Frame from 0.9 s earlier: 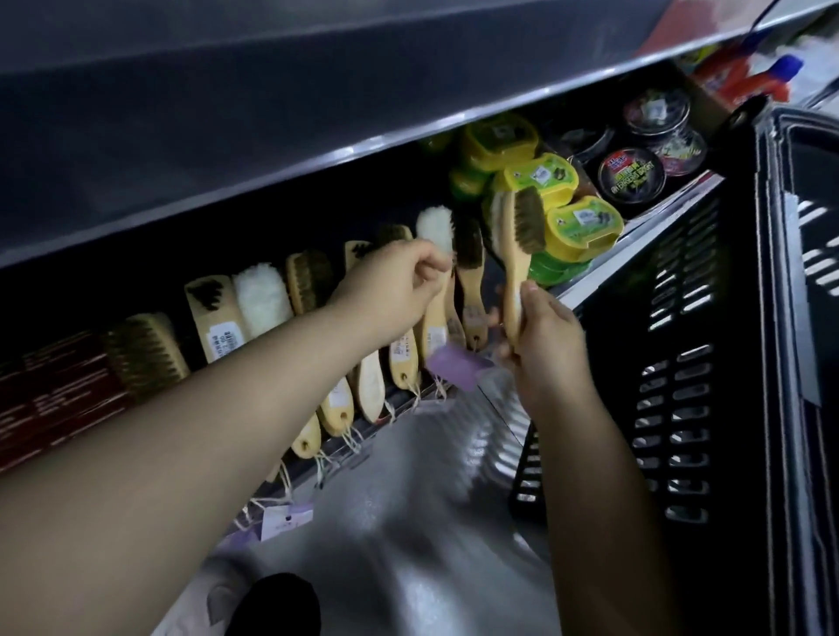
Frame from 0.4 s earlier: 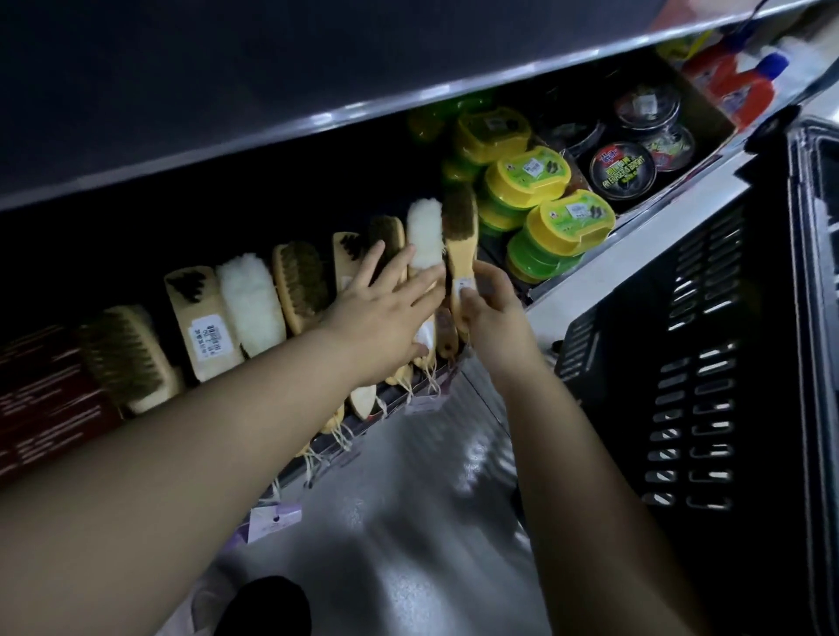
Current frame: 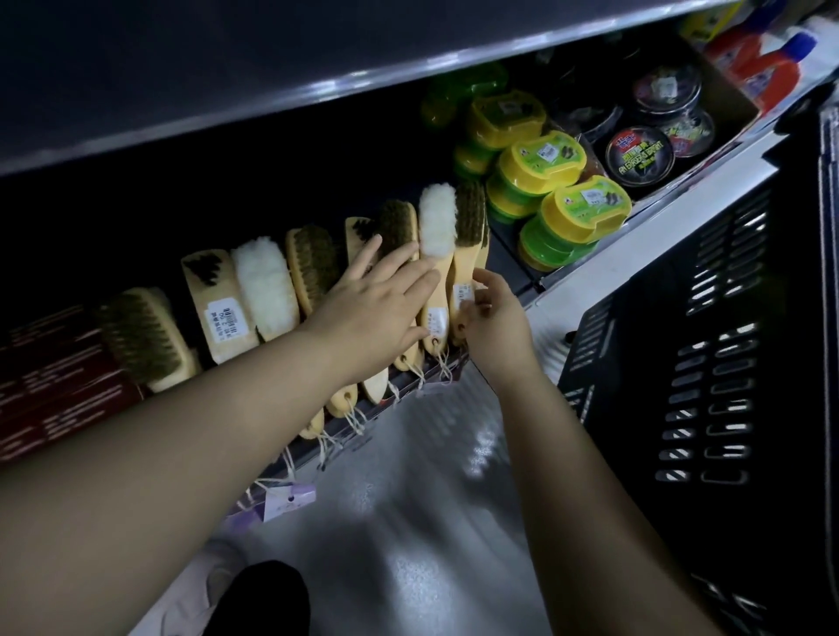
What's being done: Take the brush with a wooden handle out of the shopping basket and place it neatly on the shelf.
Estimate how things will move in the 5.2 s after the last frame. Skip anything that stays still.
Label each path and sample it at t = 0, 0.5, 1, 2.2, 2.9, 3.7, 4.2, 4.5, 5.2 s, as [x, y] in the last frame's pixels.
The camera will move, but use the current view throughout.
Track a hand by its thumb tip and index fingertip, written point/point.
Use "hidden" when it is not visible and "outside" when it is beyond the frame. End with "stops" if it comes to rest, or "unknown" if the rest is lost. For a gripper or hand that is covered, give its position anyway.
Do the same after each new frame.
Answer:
left hand: [436, 325]/[439, 259] [355, 325]/[358, 257] [179, 438]/[186, 363] [42, 601]/outside outside unknown
right hand: [468, 297]/[470, 268] [462, 306]/[474, 274] [362, 397]/[340, 351] [132, 483]/[121, 435] outside outside unknown

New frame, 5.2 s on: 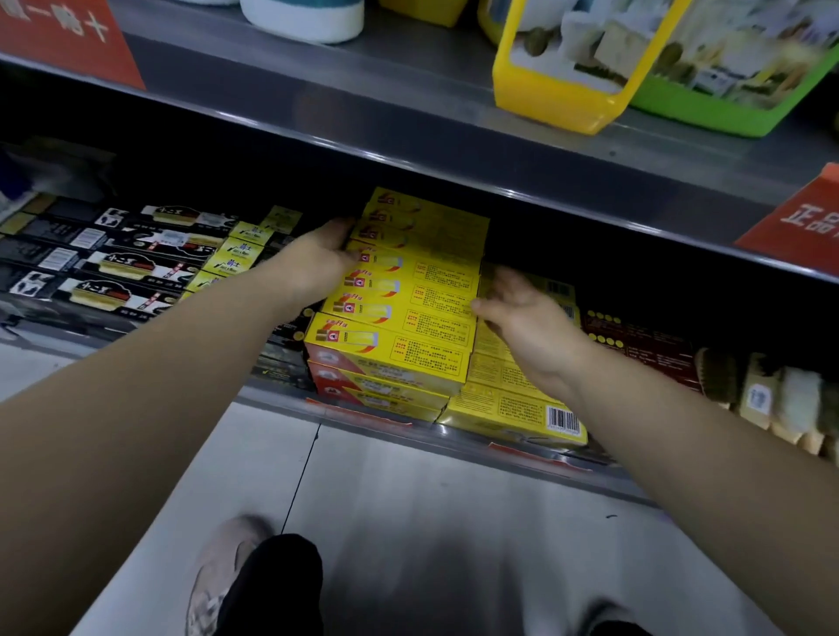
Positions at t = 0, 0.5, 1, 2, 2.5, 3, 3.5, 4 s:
left hand: [360, 253]/[365, 219] [369, 224]/[359, 198] [379, 218]/[377, 213] [345, 312]/[339, 257] [244, 277]/[240, 222] [213, 351]/[190, 254] [215, 338]/[191, 267] [204, 336]/[190, 272]
right hand: [464, 305]/[492, 266] [462, 294]/[491, 250] [456, 273]/[489, 231] [438, 387]/[456, 321] [398, 355]/[428, 253] [250, 343]/[270, 221] [265, 353]/[260, 222] [265, 346]/[270, 222]

